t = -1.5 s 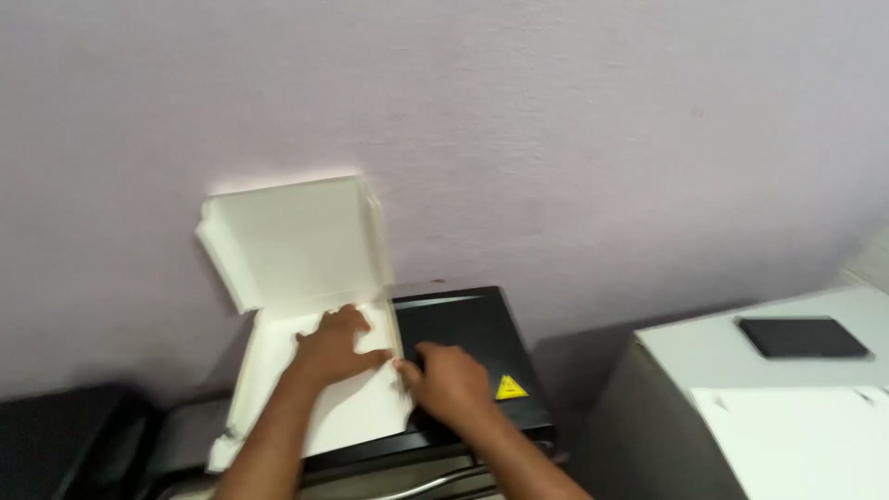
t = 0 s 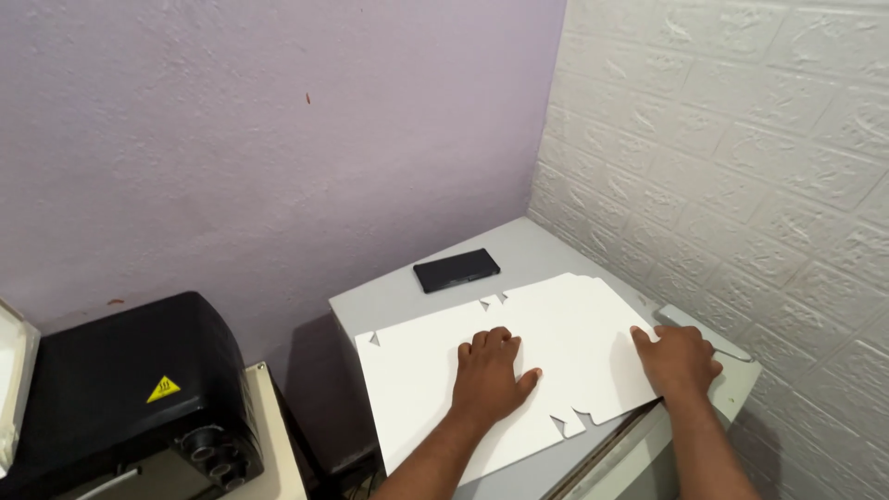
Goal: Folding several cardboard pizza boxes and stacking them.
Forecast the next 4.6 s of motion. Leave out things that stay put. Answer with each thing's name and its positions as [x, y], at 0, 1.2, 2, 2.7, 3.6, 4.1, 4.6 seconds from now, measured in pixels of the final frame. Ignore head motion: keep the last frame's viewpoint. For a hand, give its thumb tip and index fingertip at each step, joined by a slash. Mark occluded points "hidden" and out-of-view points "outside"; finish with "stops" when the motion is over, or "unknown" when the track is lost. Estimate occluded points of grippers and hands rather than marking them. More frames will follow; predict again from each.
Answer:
white cardboard pizza box: [525, 364] [506, 368] [523, 357] [466, 380] [497, 365] [572, 348] [545, 358]
left hand: [535, 375]/[516, 343] [446, 332]/[465, 317] [473, 324]/[475, 320] [469, 336]/[485, 332] [450, 325]/[474, 311] [454, 329]/[438, 306] [406, 374]/[399, 372]
right hand: [635, 334]/[655, 338] [492, 326]/[503, 317] [571, 403]/[589, 385] [502, 445]/[513, 378] [540, 451]/[547, 385] [649, 384]/[634, 400] [619, 377]/[661, 358]

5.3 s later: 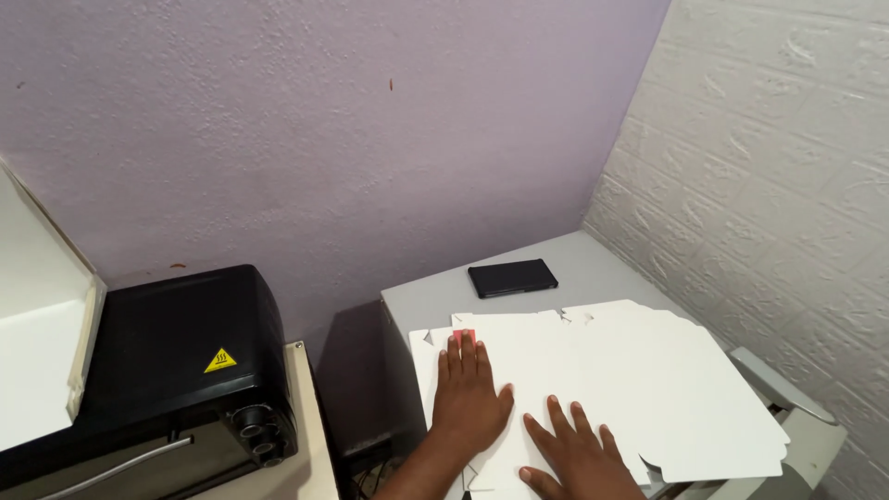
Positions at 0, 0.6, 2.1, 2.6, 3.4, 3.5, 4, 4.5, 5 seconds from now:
white cardboard pizza box: [604, 396] [604, 399] [591, 397] [598, 389] [556, 376] [551, 373] [547, 378] [520, 366] [473, 365]
left hand: [504, 387]/[471, 343] [499, 427]/[460, 341] [488, 445]/[494, 418] [490, 441]/[496, 422] [558, 438]/[541, 438] [543, 444]/[530, 447] [539, 454]/[530, 450] [494, 424]/[488, 414] [527, 467]/[520, 413]
right hand: [522, 472]/[532, 419] [519, 496]/[539, 422] [508, 462]/[518, 383] [591, 445]/[637, 368] [636, 436]/[617, 416] [614, 453]/[594, 418] [562, 433]/[582, 422] [581, 462]/[594, 402] [575, 439]/[572, 411]

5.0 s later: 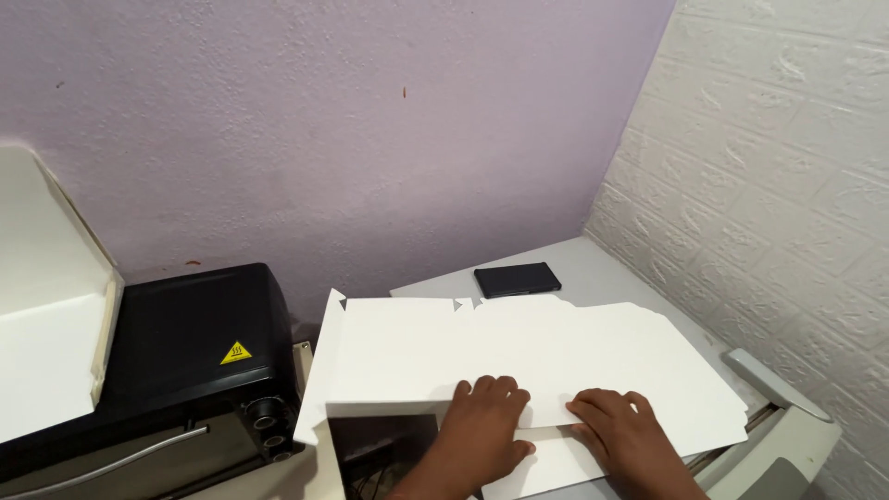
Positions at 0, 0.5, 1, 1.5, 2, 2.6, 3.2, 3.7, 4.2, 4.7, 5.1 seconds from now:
white cardboard pizza box: [479, 358] [491, 362] [494, 366] [497, 407] [496, 415] [494, 418] [508, 401] [496, 410] [486, 411] [488, 401] [540, 391]
left hand: [532, 454]/[525, 403] [537, 419]/[526, 410] [534, 416]/[526, 415] [560, 415]/[551, 359] [556, 359]/[551, 333] [553, 394]/[554, 363] [537, 319]/[549, 315] [613, 336]/[631, 334] [601, 358]/[606, 354] [583, 370]/[600, 360] [537, 285]/[530, 276]
right hand: [577, 430]/[573, 404] [570, 424]/[613, 386] [670, 403]/[693, 378] [646, 393]/[651, 390] [648, 396]/[659, 363] [583, 401]/[582, 371] [691, 376]/[684, 371] [647, 394]/[651, 392] [646, 409]/[648, 405] [607, 392]/[634, 386] [678, 369]/[676, 374]

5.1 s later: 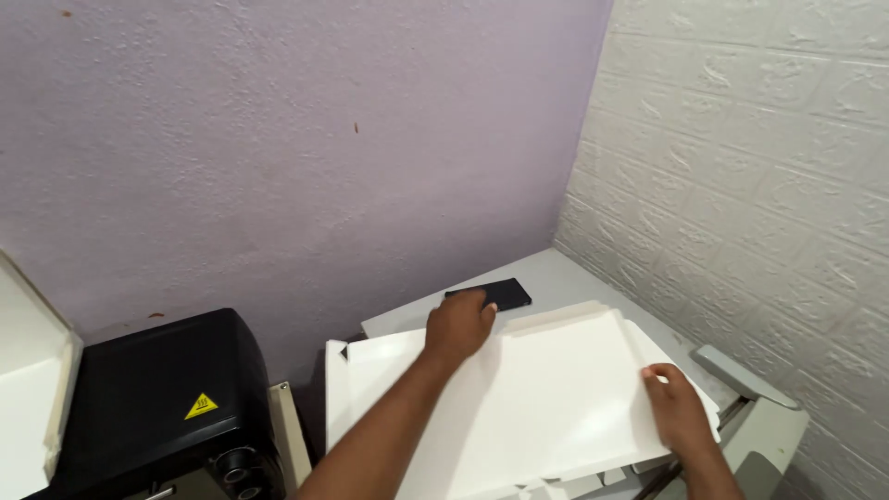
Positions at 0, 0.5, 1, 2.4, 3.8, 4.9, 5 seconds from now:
left hand: [494, 304]/[489, 296] [470, 365]/[483, 365] [463, 369]/[475, 356] [441, 356]/[444, 349] [379, 374]/[363, 344] [349, 461]/[355, 444] outside/[370, 486]
right hand: [644, 372]/[644, 377] [642, 373]/[648, 374] [642, 369]/[646, 373] [463, 351]/[457, 324] [426, 435]/[449, 375] [422, 440]/[451, 373] [416, 491]/[436, 422]

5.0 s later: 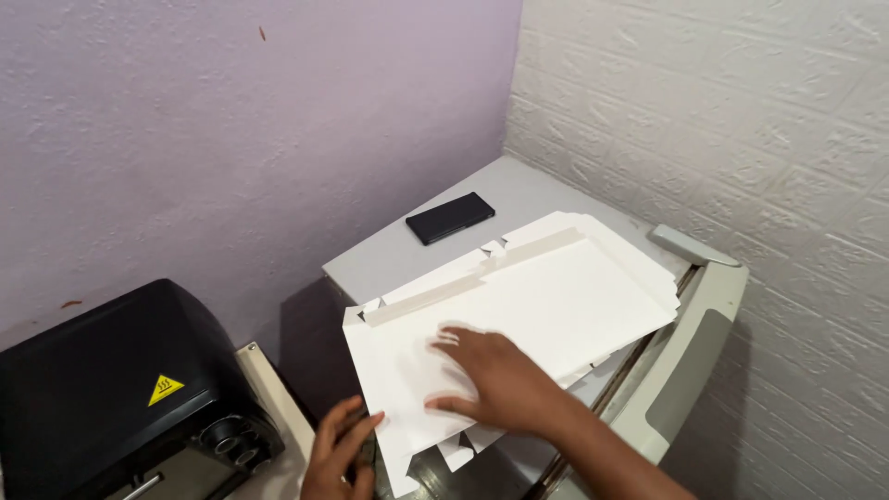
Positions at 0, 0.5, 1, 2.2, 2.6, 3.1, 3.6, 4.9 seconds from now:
white cardboard pizza box: [514, 322] [514, 327] [512, 319] [508, 314] [487, 304] [491, 307] [494, 303] [494, 320]
left hand: [363, 455]/[379, 416] [413, 488]/[411, 437] [387, 421]/[379, 432] [521, 375]/[511, 372] [516, 365]/[520, 366] [524, 369]/[529, 367] [448, 300]/[435, 274] [441, 289]/[440, 300]
right hand: [432, 412]/[435, 344] [455, 433]/[461, 428] [439, 417]/[448, 414] [568, 354]/[568, 342] [534, 376]/[530, 365] [536, 381]/[533, 367] [473, 328]/[467, 302] [448, 275]/[445, 272]

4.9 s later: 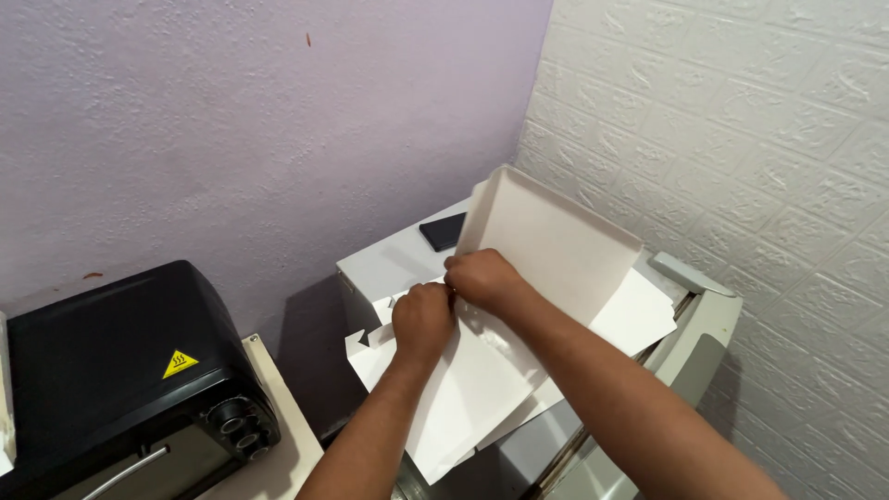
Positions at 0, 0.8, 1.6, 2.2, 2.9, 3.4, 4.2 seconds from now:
white cardboard pizza box: [497, 326] [489, 310] [324, 337] outside outside outside outside
left hand: [449, 292]/[447, 303] [354, 352]/[313, 355] outside/[159, 397] outside outside outside outside
right hand: [456, 280]/[454, 277] [530, 321]/[551, 314] [409, 289]/[397, 296] outside outside outside outside

